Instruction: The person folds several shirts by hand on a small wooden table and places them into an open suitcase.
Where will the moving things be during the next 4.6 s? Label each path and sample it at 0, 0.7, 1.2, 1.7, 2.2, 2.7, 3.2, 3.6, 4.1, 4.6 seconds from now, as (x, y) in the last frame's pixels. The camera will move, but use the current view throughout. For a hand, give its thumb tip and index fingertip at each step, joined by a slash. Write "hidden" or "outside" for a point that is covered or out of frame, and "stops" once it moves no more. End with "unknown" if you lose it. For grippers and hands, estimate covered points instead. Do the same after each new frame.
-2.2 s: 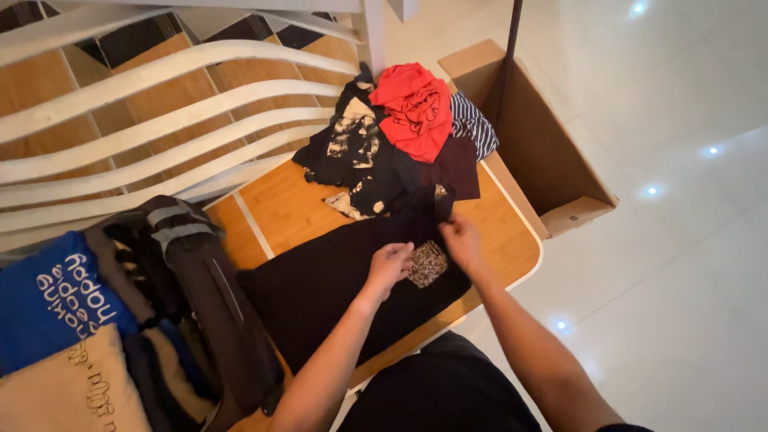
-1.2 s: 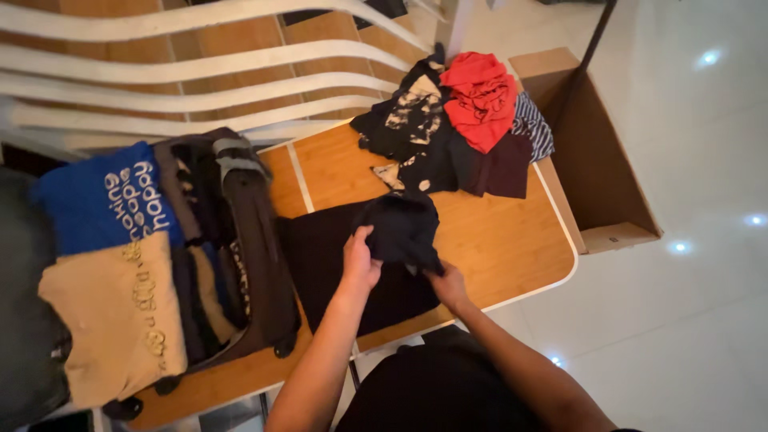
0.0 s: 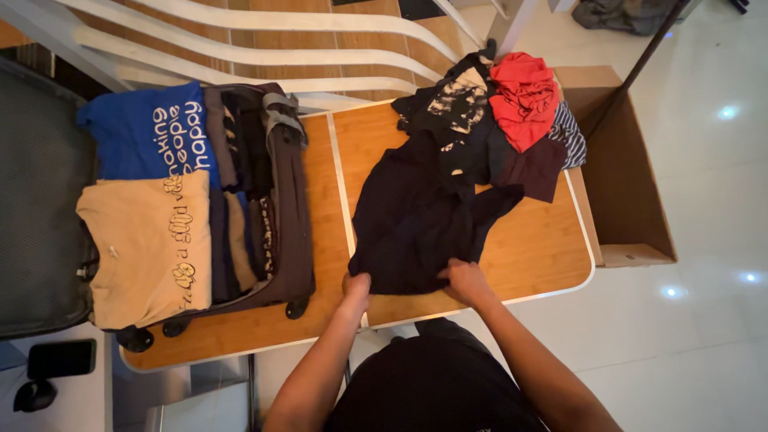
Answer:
black t-shirt with patterned pocket: (418, 222) (416, 207) (413, 220) (411, 227) (394, 253) (373, 256) (397, 226) (399, 226) (398, 230) (406, 227)
left hand: (369, 276)/(365, 262) (353, 265)/(354, 266) (345, 286)/(346, 290) (334, 297)/(338, 300) (333, 310)/(330, 312) (305, 317)/(296, 313) (378, 269)/(373, 263) (439, 238)/(434, 234) (461, 204)/(461, 202) (463, 200)/(466, 188)
right hand: (445, 283)/(437, 273) (406, 245)/(416, 240) (408, 242)/(420, 235) (342, 277)/(341, 273) (330, 246)/(325, 235) (315, 251)/(306, 232) (444, 233)/(449, 229) (485, 241)/(490, 239) (481, 208)/(489, 210) (523, 254)/(519, 254)

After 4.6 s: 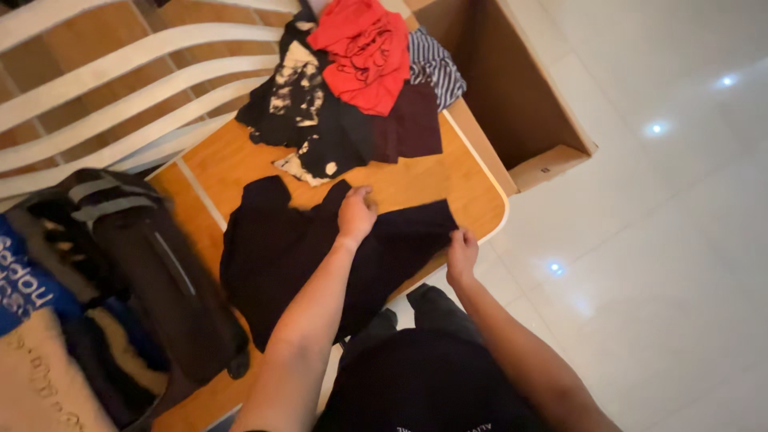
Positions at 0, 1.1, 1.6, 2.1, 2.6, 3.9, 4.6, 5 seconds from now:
black t-shirt with patterned pocket: (324, 258) (351, 242) (371, 230) (389, 227) (385, 224) (363, 216) (342, 213) (344, 220)
left hand: (371, 201)/(370, 187) (393, 180)/(385, 148) (421, 183)/(440, 167) (430, 177)/(440, 163) (455, 174)/(455, 160) (299, 262)/(279, 244) (265, 242)/(245, 219) (297, 301)/(278, 283)
right hand: (455, 230)/(452, 230) (469, 217)/(470, 216) (504, 212)/(504, 198) (518, 214)/(515, 202) (508, 210)/(520, 207) (330, 260)/(318, 235) (298, 246)/(285, 220) (311, 308)/(290, 292)

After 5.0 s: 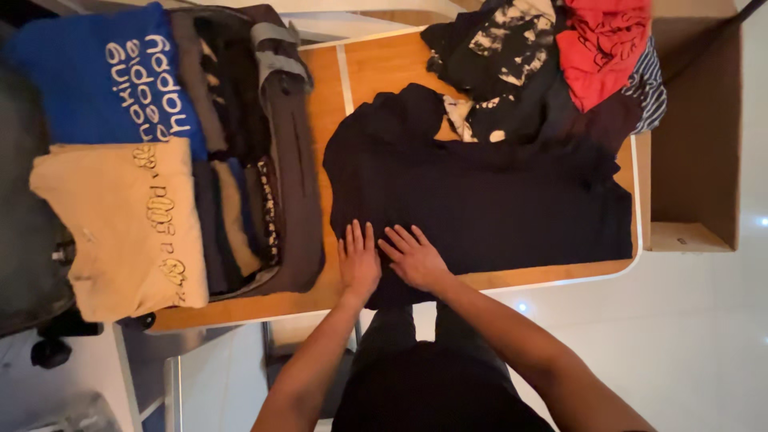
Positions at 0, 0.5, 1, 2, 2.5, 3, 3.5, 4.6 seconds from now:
black t-shirt with patterned pocket: (468, 202) (463, 207) (470, 210) (454, 212) (457, 209) (481, 204) (477, 200) (460, 212)
left hand: (376, 250)/(367, 223) (368, 265)/(350, 235) (425, 277)/(415, 241) (462, 249)/(459, 226) (490, 182)/(487, 161) (449, 161)/(443, 144) (452, 170)/(442, 149) (438, 280)/(439, 275)
right hand: (392, 266)/(381, 240) (383, 287)/(373, 254) (435, 269)/(440, 238) (572, 230)/(591, 220) (593, 161)/(594, 160) (658, 122)/(661, 119) (588, 168)/(599, 151) (591, 274)/(590, 271)

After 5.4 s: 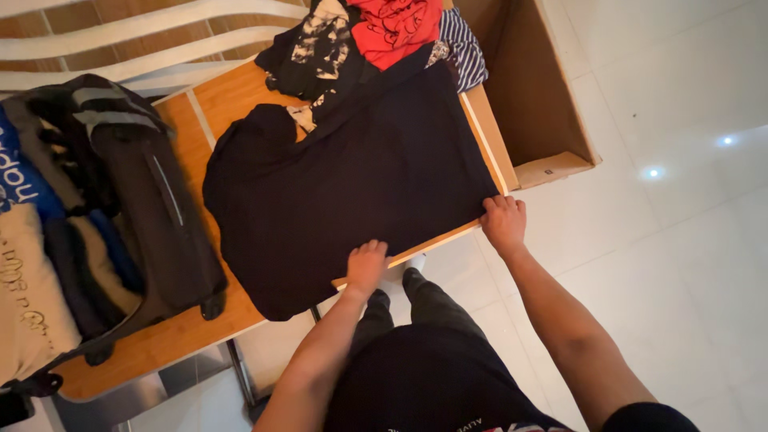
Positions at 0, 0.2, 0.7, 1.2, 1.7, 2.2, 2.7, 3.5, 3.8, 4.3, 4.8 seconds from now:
black t-shirt with patterned pocket: (354, 186) (354, 186) (349, 176) (338, 175) (340, 186) (343, 184) (355, 173) (342, 170) stops
left hand: (388, 260)/(384, 251) (409, 247)/(408, 242) (397, 230)/(395, 226) (371, 188)/(368, 182) (340, 242)/(335, 239) (309, 265)/(300, 263) (311, 275)/(292, 276) (276, 258)/(280, 263) (239, 225)/(240, 226) (320, 198)/(313, 185) (331, 202)/(326, 190)
right hand: (488, 214)/(486, 207) (489, 210)/(488, 206) (480, 179)/(480, 176) (447, 126)/(449, 115) (394, 219)/(396, 215) (351, 276)/(358, 275) (357, 265)/(368, 265) (323, 223)/(324, 217) (302, 183)/(301, 175) (385, 181)/(374, 174) (384, 163)/(387, 159)

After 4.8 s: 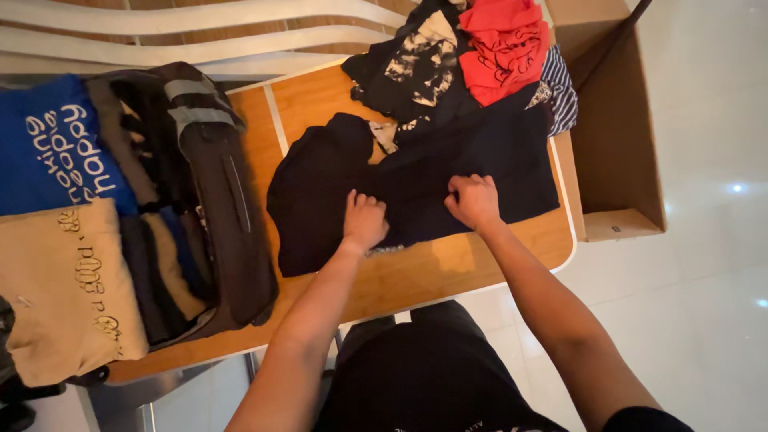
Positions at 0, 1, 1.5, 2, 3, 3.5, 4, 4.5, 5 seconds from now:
black t-shirt with patterned pocket: (408, 192) (410, 204) (414, 204) (408, 208) (408, 209) (411, 202) (406, 202) (415, 207) (409, 212)
left hand: (385, 224)/(381, 210) (308, 275)/(320, 279) (316, 281)/(323, 284) (292, 260)/(309, 253) (304, 256)/(330, 256) (326, 249)/(336, 250) (322, 250)/(326, 252) (343, 253)/(314, 248) (392, 245)/(384, 230)
right hand: (449, 197)/(453, 193) (548, 203)/(545, 213) (485, 204)/(494, 206) (325, 269)/(327, 247) (379, 272)/(379, 268) (376, 223)/(384, 211) (378, 222)/(385, 222) (428, 247)/(428, 243) (492, 228)/(497, 223)

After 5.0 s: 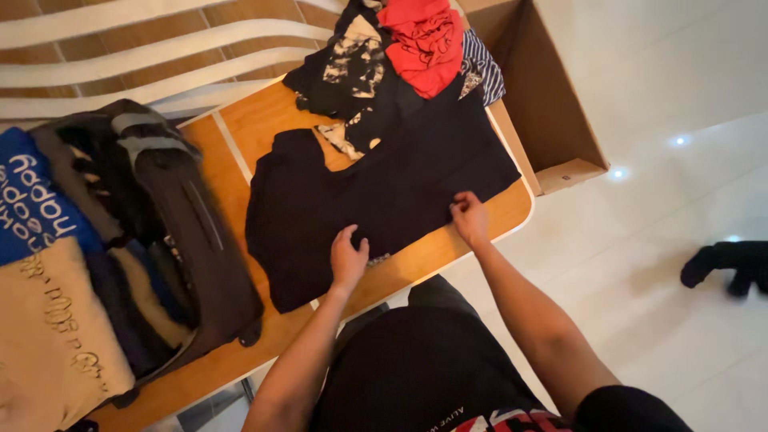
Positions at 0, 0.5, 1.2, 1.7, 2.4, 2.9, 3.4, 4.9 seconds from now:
black t-shirt with patterned pocket: (372, 204) (368, 205) (363, 204) (366, 207) (363, 214) (367, 219) (368, 219) (359, 225)
left hand: (362, 237)/(351, 225) (371, 223)/(366, 210) (405, 200)/(402, 200) (372, 194)/(366, 198) (332, 181)/(335, 188) (353, 220)/(351, 218) (354, 223)/(356, 228) (260, 262)/(279, 258)
right hand: (453, 205)/(457, 199) (460, 166)/(460, 164) (470, 166)/(474, 161) (457, 140)/(464, 140) (470, 116)/(469, 120) (485, 162)/(480, 157) (490, 157)/(506, 154) (278, 227)/(265, 215)

